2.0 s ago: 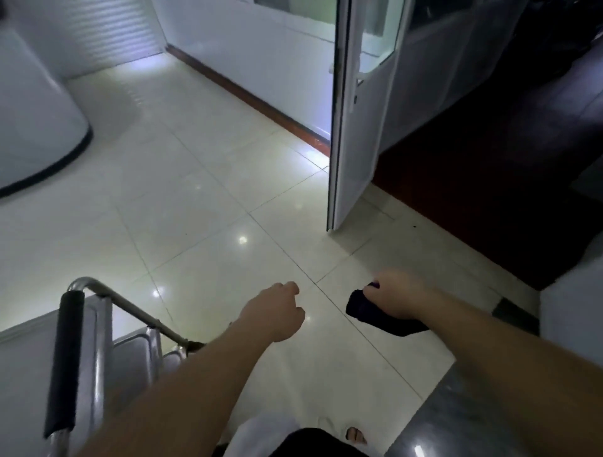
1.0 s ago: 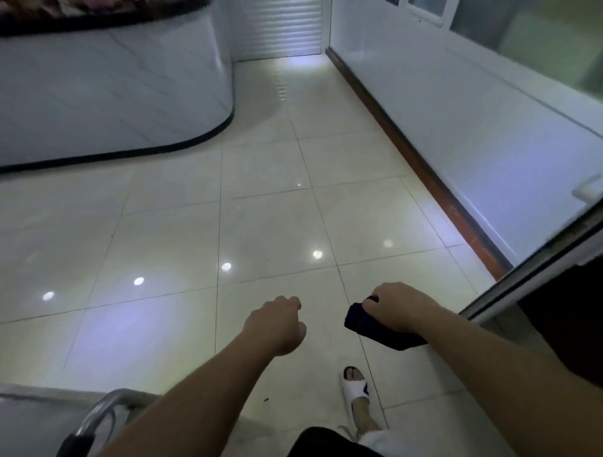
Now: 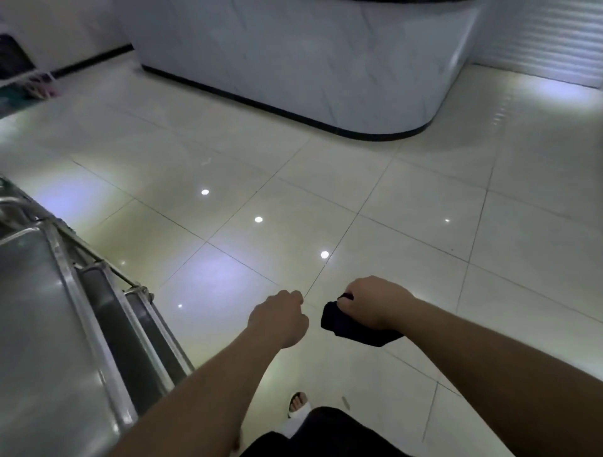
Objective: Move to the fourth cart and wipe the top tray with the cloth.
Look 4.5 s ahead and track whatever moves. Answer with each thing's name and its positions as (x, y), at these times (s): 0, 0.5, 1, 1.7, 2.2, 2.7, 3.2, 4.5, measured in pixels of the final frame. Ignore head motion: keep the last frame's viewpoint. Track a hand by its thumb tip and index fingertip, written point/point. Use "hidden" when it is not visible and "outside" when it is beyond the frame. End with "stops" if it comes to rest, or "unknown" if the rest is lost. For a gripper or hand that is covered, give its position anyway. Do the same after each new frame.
dark purple cloth: (353, 327) (306, 245) (250, 230) (185, 269) (181, 266) (195, 319) (178, 371) (163, 427)
left hand: (299, 312)/(299, 298) (250, 252)/(248, 245) (213, 276)/(201, 276) (162, 322)/(151, 334) (205, 322)/(200, 339) (218, 364)/(213, 377) (208, 409)/(207, 422) (173, 449)/(180, 440)
right hand: (342, 297)/(358, 312) (293, 229)/(308, 234) (228, 226)/(242, 225) (157, 278)/(172, 273) (163, 283)/(170, 272) (176, 331)/(186, 320) (159, 381)/(169, 374) (164, 443)/outside

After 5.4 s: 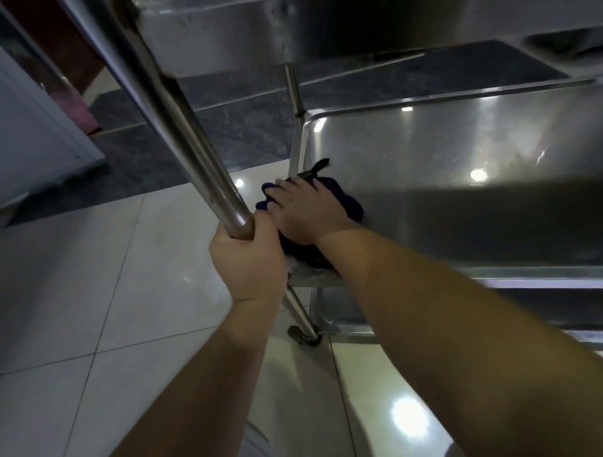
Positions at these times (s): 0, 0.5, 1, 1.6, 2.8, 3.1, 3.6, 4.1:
dark purple cloth: (316, 217) (466, 179) (328, 190) (499, 203) (579, 235) (576, 239) (568, 239) outside
left hand: (261, 216)/(259, 237) (260, 217)/(258, 238) (261, 219)/(255, 240) (257, 216)/(260, 233) (336, 320)/(331, 312) (466, 262)/(458, 242) (508, 230)/(490, 219) (500, 237)/(477, 204)
right hand: (274, 203)/(270, 187) (446, 157)/(451, 154) (305, 169)/(303, 164) (471, 178)/(470, 168) (542, 218)/(535, 189) (543, 216)/(534, 190) (542, 217)/(531, 188) outside

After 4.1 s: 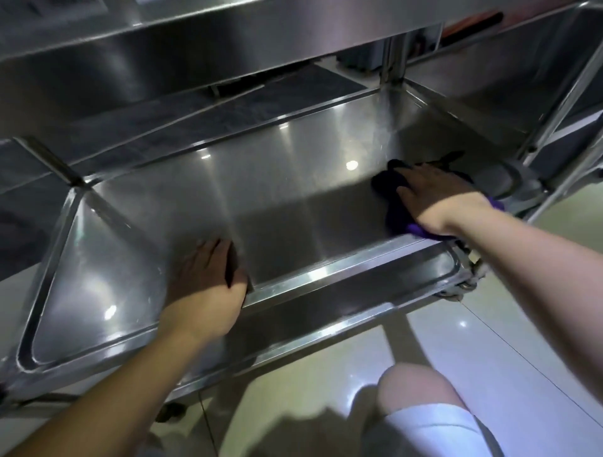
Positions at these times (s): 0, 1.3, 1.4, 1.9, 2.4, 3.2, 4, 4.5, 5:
dark purple cloth: (429, 200) (422, 163) (394, 178) (383, 154) (469, 183) (449, 223) (280, 293) (259, 359) (280, 364)
left hand: (238, 267)/(223, 240) (240, 268)/(226, 240) (239, 269)/(226, 239) (242, 268)/(227, 239) (240, 270)/(225, 240) (240, 268)/(227, 248) (229, 269)/(230, 258) (211, 292)/(225, 262) (179, 405)/(203, 373)
right hand: (400, 186)/(398, 170) (395, 141)/(404, 139) (363, 163)/(364, 150) (358, 139)/(356, 131) (441, 170)/(447, 153) (439, 198)/(451, 200) (273, 257)/(288, 278) (257, 321)/(267, 348) (269, 325)/(269, 346)

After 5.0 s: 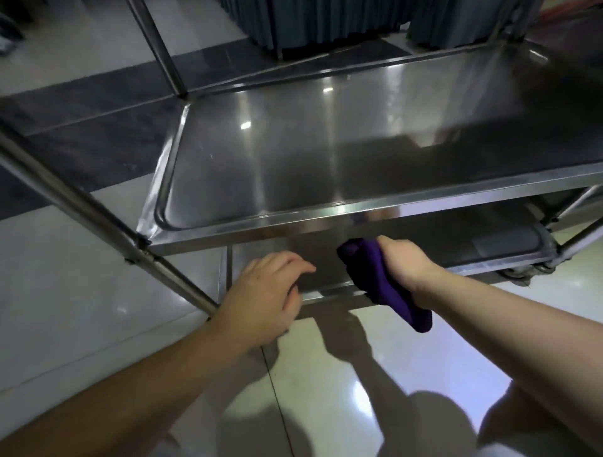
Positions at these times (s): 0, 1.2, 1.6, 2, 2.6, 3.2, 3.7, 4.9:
dark purple cloth: (379, 280) (250, 284) (248, 271) (278, 238) (286, 262) (339, 264) (385, 257) (387, 258)
left hand: (294, 289)/(312, 270) (220, 311)/(205, 300) (213, 284)/(212, 296) (212, 285)/(209, 296) (211, 283)/(211, 296) (211, 287)/(213, 296) (214, 291)/(213, 295) (347, 264)/(338, 251)
right hand: (374, 241)/(366, 264) (233, 272)/(240, 271) (226, 264)/(228, 250) (261, 229)/(267, 226) (266, 252)/(270, 239) (325, 258)/(323, 241) (369, 251)/(372, 235) (371, 250)/(371, 231)

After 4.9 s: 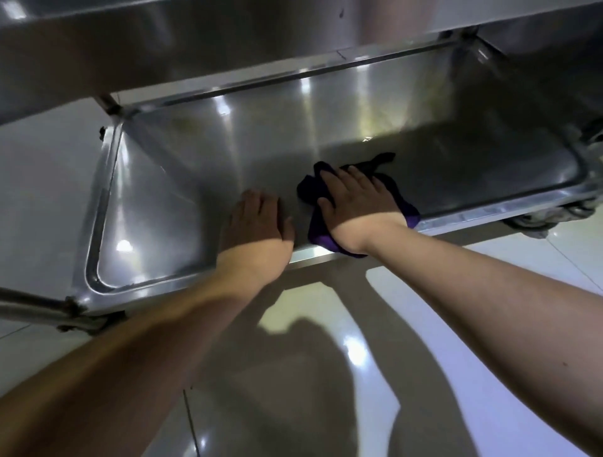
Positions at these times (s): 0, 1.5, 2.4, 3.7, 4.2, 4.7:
dark purple cloth: (351, 207) (426, 138) (494, 126) (442, 206) (317, 216) (229, 213)
left hand: (284, 220)/(273, 202) (297, 222)/(278, 197) (293, 221)/(275, 196) (288, 225)/(275, 204) (183, 263)/(166, 226) (141, 285)/(135, 256)
right hand: (324, 196)/(325, 168) (404, 121)/(400, 108) (475, 106)/(483, 98) (411, 193)/(427, 174) (282, 209)/(286, 177) (186, 208)/(198, 177)

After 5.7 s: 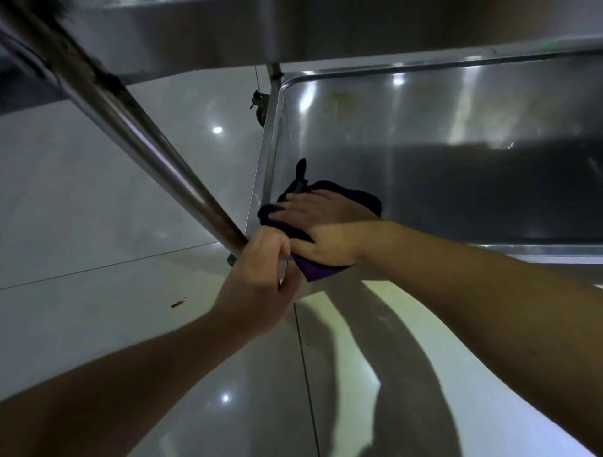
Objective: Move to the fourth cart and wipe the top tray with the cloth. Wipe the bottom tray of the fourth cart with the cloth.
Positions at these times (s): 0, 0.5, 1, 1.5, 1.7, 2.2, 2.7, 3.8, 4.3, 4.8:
dark purple cloth: (320, 226) (399, 259) (494, 380) hidden hidden hidden hidden hidden hidden outside
left hand: (285, 263)/(283, 262) (300, 270)/(302, 262) (324, 321)/(311, 319) unknown
right hand: (283, 238)/(270, 211) (352, 257)/(362, 242) (447, 330)/(471, 333) unknown

